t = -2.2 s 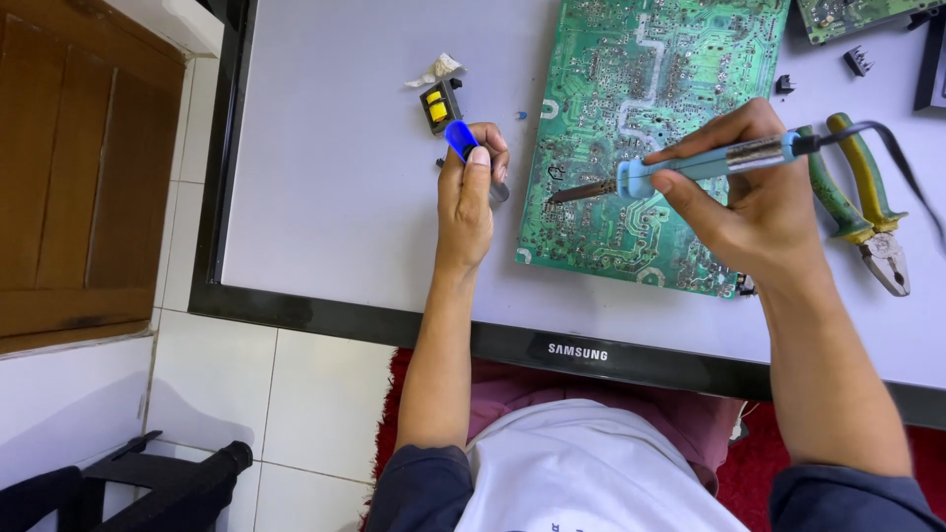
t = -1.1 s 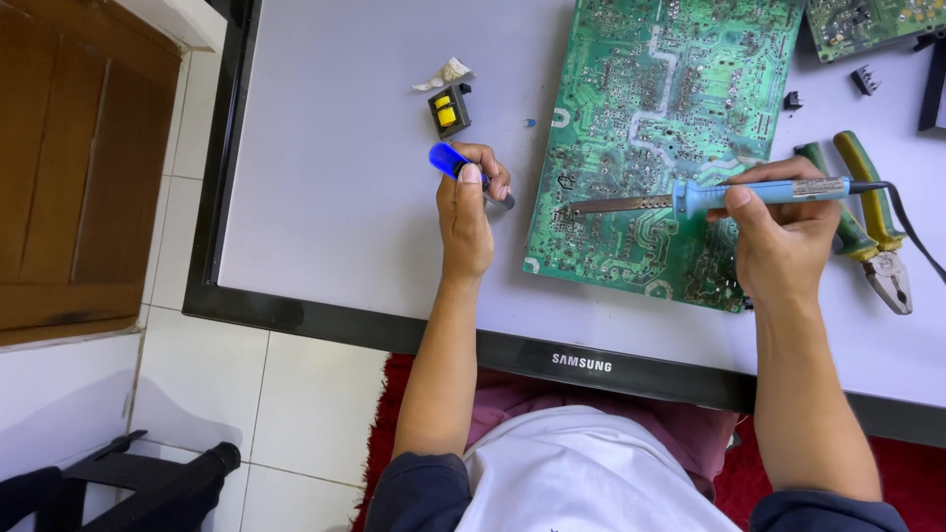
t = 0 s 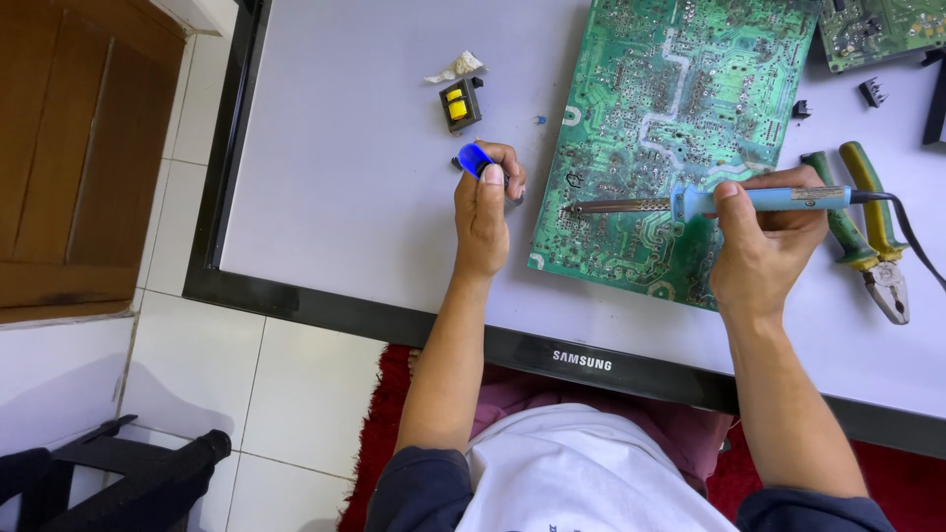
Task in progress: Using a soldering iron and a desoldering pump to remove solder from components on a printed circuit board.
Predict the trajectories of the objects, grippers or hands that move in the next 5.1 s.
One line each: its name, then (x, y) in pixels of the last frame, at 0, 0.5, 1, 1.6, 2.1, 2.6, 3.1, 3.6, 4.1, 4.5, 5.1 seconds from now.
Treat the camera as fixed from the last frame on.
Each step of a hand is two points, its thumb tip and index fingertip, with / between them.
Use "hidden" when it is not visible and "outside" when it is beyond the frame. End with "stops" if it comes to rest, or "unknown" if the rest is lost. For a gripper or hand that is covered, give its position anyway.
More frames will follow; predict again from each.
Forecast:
light blue soldering iron: (709, 202) (706, 201) (705, 193) (708, 192) (715, 194) (714, 194) (705, 189) (694, 197) (647, 155) (607, 158) (617, 171)
blue and silver desoldering pump: (488, 171) (494, 177) (493, 177) (498, 180) (525, 172) (542, 170) (455, 168) (464, 155) (456, 154) (428, 170) (441, 178)
left hand: (494, 168)/(513, 177) (499, 174)/(520, 182) (499, 175)/(517, 183) (501, 172)/(526, 181) (530, 164)/(551, 175) (585, 172)/(573, 163) (467, 146)/(471, 149) (473, 132)/(485, 136) (458, 133)/(475, 139) (416, 152)/(442, 155) (390, 180)/(462, 184)
right hand: (728, 180)/(752, 196) (733, 173)/(746, 201) (735, 163)/(746, 190) (740, 161)/(752, 185) (750, 161)/(762, 191) (750, 162)/(758, 192) (736, 161)/(737, 183) (715, 171)/(729, 187) (632, 150)/(658, 148) (580, 169)/(604, 161) (584, 179)/(607, 166)

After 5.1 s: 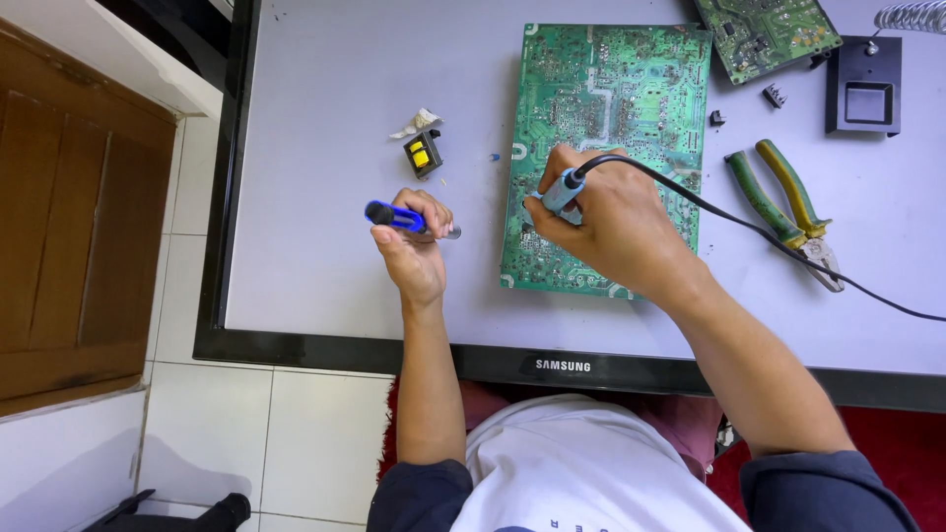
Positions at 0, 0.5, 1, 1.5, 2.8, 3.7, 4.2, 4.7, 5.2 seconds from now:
light blue soldering iron: (556, 197) (560, 193) (563, 194) (591, 202) (664, 239) stops
blue and silver desoldering pump: (412, 222) (430, 229) (442, 218) (412, 230) (442, 215) (450, 219) (469, 217) (485, 212) (497, 195)
left hand: (368, 229)/(432, 224) (406, 220)/(449, 245) (453, 213)/(473, 218) (398, 221)/(413, 216) (398, 224)/(453, 211) (442, 211)/(468, 211) (459, 205)/(484, 218) (482, 203)/(506, 214) (531, 202)/(523, 195)
right hand: (530, 206)/(547, 194) (534, 205)/(550, 193) (538, 209)/(552, 197) (576, 197)/(580, 197) (677, 232)/(691, 230) (684, 229)/(686, 228) (692, 234)/(693, 230) stops

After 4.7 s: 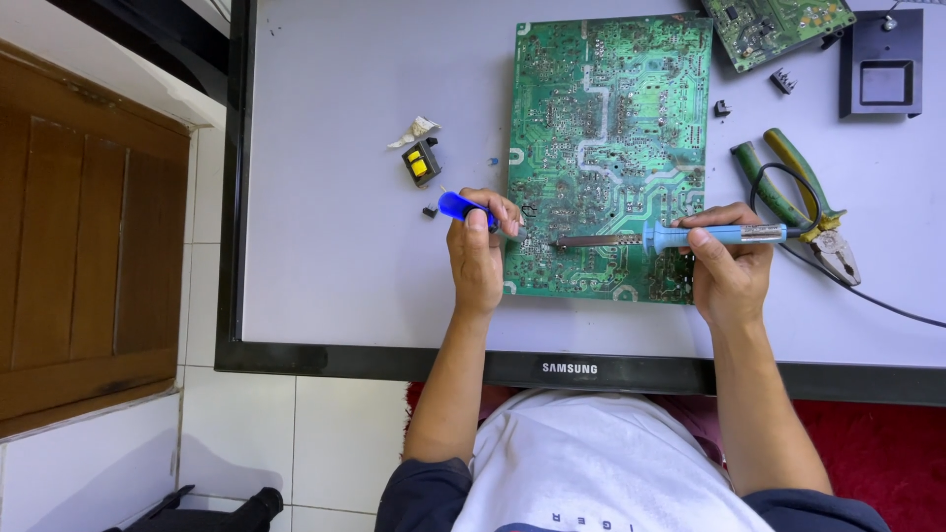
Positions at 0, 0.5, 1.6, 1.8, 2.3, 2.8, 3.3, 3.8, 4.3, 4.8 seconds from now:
light blue soldering iron: (674, 236) (673, 237) (654, 229) (651, 228) (648, 228) (645, 229) (636, 191) (629, 162) (620, 160) (612, 161)
blue and silver desoldering pump: (482, 219) (494, 200) (447, 225) stops
left hand: (478, 211)/(504, 220) (529, 206)/(521, 198) (419, 234)/(470, 236) (449, 216)/(476, 240) (455, 209)/(471, 226) (447, 218)/(468, 231) (457, 220)/(475, 232) stops
right hand: (694, 230)/(698, 224) (692, 232)/(697, 225) (672, 225)/(681, 221) (671, 223)/(680, 220) (668, 220)/(676, 215) (664, 207)/(674, 222) (655, 158)/(662, 177) (645, 128)/(646, 141) (629, 133)/(632, 135) (615, 140)/(634, 133)

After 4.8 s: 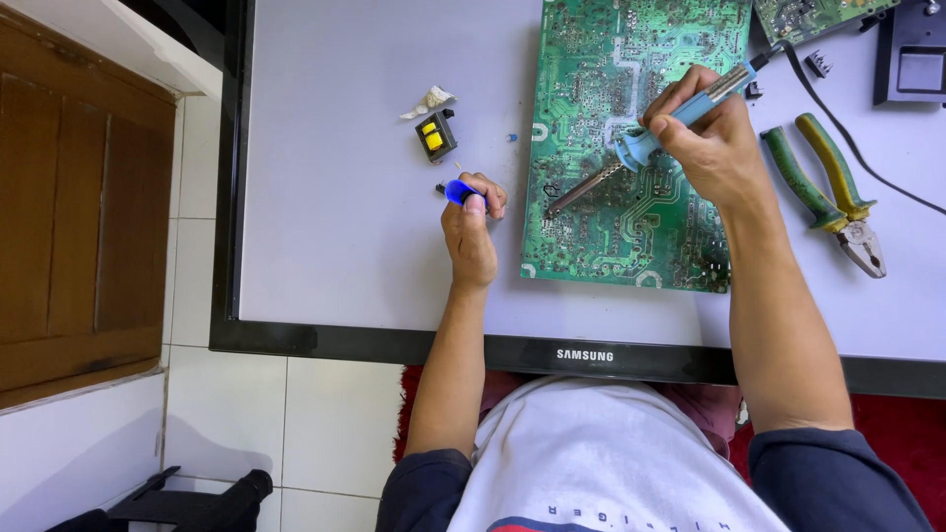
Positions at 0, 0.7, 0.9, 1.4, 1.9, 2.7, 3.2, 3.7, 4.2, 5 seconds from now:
light blue soldering iron: (646, 142) (667, 180) (675, 197) (691, 200) (691, 200) (680, 222) (685, 212) (681, 216) (681, 213) (686, 225)
blue and silver desoldering pump: (471, 199) (458, 207) (474, 205) (500, 202) (510, 188) (463, 203) (469, 184) (465, 183) stops
left hand: (477, 196)/(493, 210) (443, 196)/(477, 212) (463, 194)/(495, 210) (494, 192)/(522, 210) (539, 187)/(542, 186) (422, 203)/(480, 218) (471, 171)/(488, 191) (457, 166)/(487, 191) (457, 165)/(485, 190) (439, 184)/(484, 195)
right hand: (652, 119)/(670, 114) (664, 182)/(676, 170) (682, 200)/(692, 189) (703, 199)/(711, 189) (712, 190)/(708, 183) (672, 217)/(679, 207) (682, 197)/(688, 201) (673, 201)/(681, 204) (674, 200)/(683, 203) (686, 211)/(691, 217)

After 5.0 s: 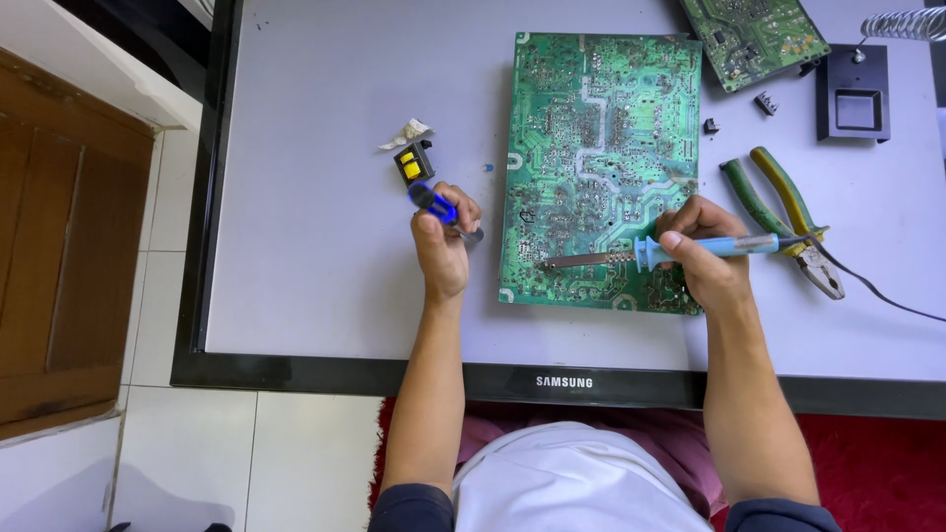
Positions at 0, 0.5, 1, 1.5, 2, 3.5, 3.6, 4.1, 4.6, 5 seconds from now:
light blue soldering iron: (662, 251) (651, 252) (647, 237) (658, 239) (651, 242) (652, 248) (653, 248) (648, 237) (639, 231) (580, 231)
blue and silver desoldering pump: (443, 211) (464, 214) (462, 202) (442, 204) (446, 205) (445, 206) (445, 206) (445, 206) (449, 205) (428, 214)
left hand: (422, 211)/(466, 222) (462, 198)/(477, 233) (467, 193)/(486, 202) (438, 192)/(464, 201) (441, 192)/(464, 201) (439, 194)/(465, 203) (439, 195)/(465, 202) (440, 193)/(465, 202) (446, 194)/(469, 203) (418, 198)/(443, 204)
right hand: (662, 238)/(667, 244) (647, 236)/(654, 249) (650, 211)/(659, 235) (660, 206)/(669, 228) (650, 219)/(660, 233) (653, 229)/(662, 238) (653, 230)/(661, 239) (648, 212)/(655, 236) (632, 203)/(642, 230) (560, 211)/(588, 244)

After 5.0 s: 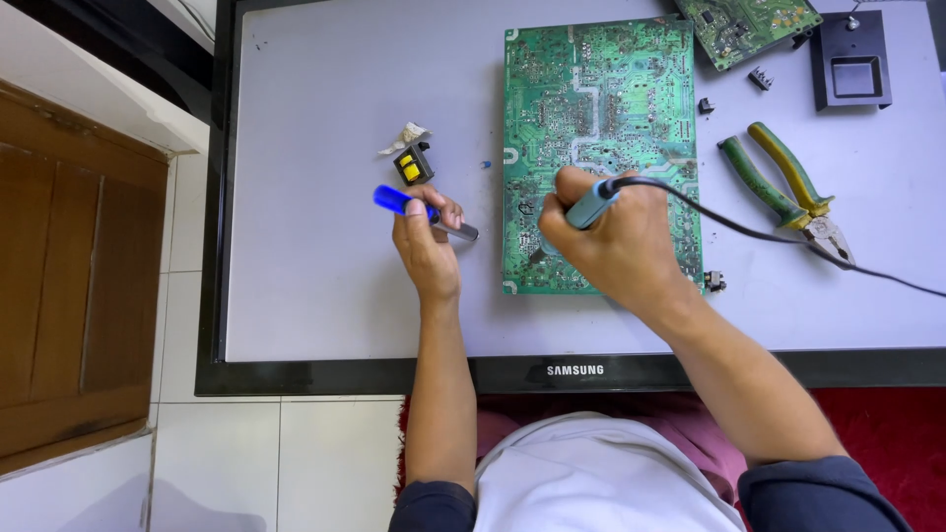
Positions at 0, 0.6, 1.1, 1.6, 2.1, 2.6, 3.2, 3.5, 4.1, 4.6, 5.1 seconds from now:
light blue soldering iron: (573, 219) (599, 213) (639, 237) (673, 255) (711, 240) (685, 244) (690, 232) (684, 231) (662, 225) (595, 165) (597, 142)
blue and silver desoldering pump: (426, 214) (424, 242) (461, 249) (482, 247) (490, 238) (461, 232) (466, 214) (461, 223) (464, 224) (463, 228) (453, 229)
left hand: (414, 199)/(440, 203) (401, 229)/(433, 234) (450, 238)/(481, 245) (477, 239)/(504, 245) (531, 236)/(524, 228) (422, 233)/(477, 245) (464, 202)/(490, 198) (459, 214)/(485, 219) (463, 216)/(488, 220) (462, 219)/(488, 224) (448, 220)/(472, 223)
right hand: (553, 201)/(581, 231) (585, 194)/(612, 222) (639, 210)/(657, 243) (677, 222)/(686, 259) (725, 205)/(739, 244) (693, 211)/(700, 245) (705, 196)/(705, 233) (696, 194)/(695, 234) (668, 182)/(673, 234) (583, 142)/(602, 169) (597, 105)/(603, 144)

